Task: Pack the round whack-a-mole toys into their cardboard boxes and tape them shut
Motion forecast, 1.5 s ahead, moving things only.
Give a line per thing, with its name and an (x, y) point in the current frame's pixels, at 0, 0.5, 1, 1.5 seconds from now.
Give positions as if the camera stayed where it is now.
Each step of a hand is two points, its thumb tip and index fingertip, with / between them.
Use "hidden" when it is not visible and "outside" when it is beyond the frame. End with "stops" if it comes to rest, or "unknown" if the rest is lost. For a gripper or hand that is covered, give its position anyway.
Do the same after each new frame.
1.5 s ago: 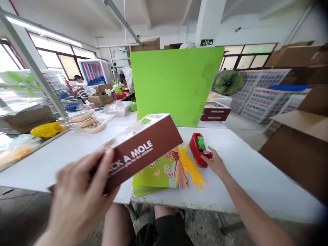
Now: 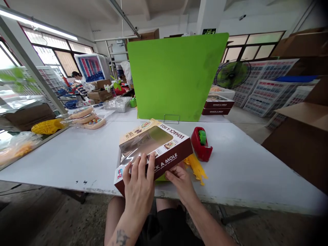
whack-a-mole cardboard window box: (153, 152) (150, 157) (146, 175) (131, 170)
left hand: (148, 172)/(152, 155) (142, 184)/(144, 164) (99, 208)/(99, 200) (92, 206)/(95, 197)
right hand: (165, 171)/(167, 171) (158, 184)/(159, 175) unknown

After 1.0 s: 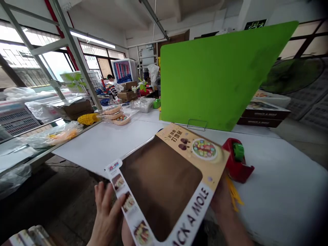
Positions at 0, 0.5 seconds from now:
whack-a-mole cardboard window box: (169, 181) (153, 171)
left hand: (123, 200)/(126, 193) (117, 195)/(118, 187)

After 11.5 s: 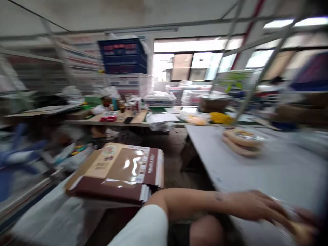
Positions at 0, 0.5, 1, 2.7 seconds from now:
round whack-a-mole toy in clear plastic tray: (302, 231) outside outside hidden
left hand: (263, 216)/(286, 231) (265, 203)/(274, 211) (288, 223)/(290, 240) (211, 179)/(213, 185)

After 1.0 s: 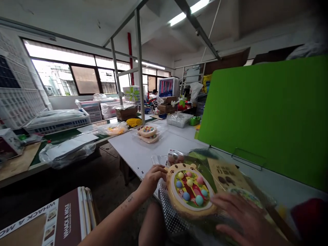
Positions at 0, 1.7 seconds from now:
whack-a-mole cardboard window box: (223, 188) (174, 182)
round whack-a-mole toy in clear plastic tray: (191, 189) (258, 165)
left hand: (164, 175)/(167, 183) (134, 179)/(138, 182)
right hand: (218, 224)/(208, 202) (297, 210)/(278, 202)

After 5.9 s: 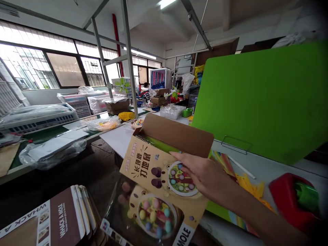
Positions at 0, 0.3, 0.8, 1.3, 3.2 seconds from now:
whack-a-mole cardboard window box: (159, 191) (161, 195) (159, 197) (159, 196) (168, 199)
round whack-a-mole toy in clear plastic tray: (155, 214) (163, 225) (160, 228) (159, 228) (166, 236)
left hand: (123, 218)/(128, 211) (96, 208)/(105, 199) (121, 176)/(121, 159) (107, 165)/(121, 157) (147, 188)/(145, 176)
right hand: (190, 167)/(171, 156) (190, 185)/(162, 171) (205, 212)/(190, 196) (208, 205)/(208, 177) (206, 201)/(190, 171)

